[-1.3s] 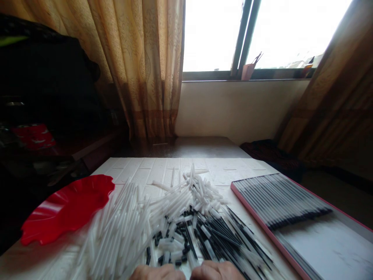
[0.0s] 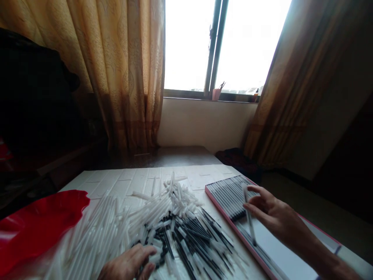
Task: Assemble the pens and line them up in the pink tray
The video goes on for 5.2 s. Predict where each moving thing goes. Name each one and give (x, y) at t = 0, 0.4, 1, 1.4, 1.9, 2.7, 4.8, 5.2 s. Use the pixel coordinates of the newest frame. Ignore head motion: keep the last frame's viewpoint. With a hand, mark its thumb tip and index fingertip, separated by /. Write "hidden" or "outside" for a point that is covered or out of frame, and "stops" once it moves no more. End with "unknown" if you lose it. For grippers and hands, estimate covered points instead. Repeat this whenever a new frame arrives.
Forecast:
assembled translucent pen with black core: (249, 218) (257, 233) (260, 252) hidden hidden hidden hidden hidden
translucent white pen barrel: hidden hidden hidden hidden hidden hidden (142, 244) (145, 251)
black pen refill with white tip: hidden hidden hidden hidden hidden hidden (190, 228) (188, 237)
right hand: (243, 205)/(240, 192) (257, 230)/(245, 219) (255, 235)/(242, 231) (254, 233)/(246, 227) (216, 236)/(206, 236) (178, 264)/(181, 272) (211, 231)/(207, 223) (207, 233)/(203, 231)

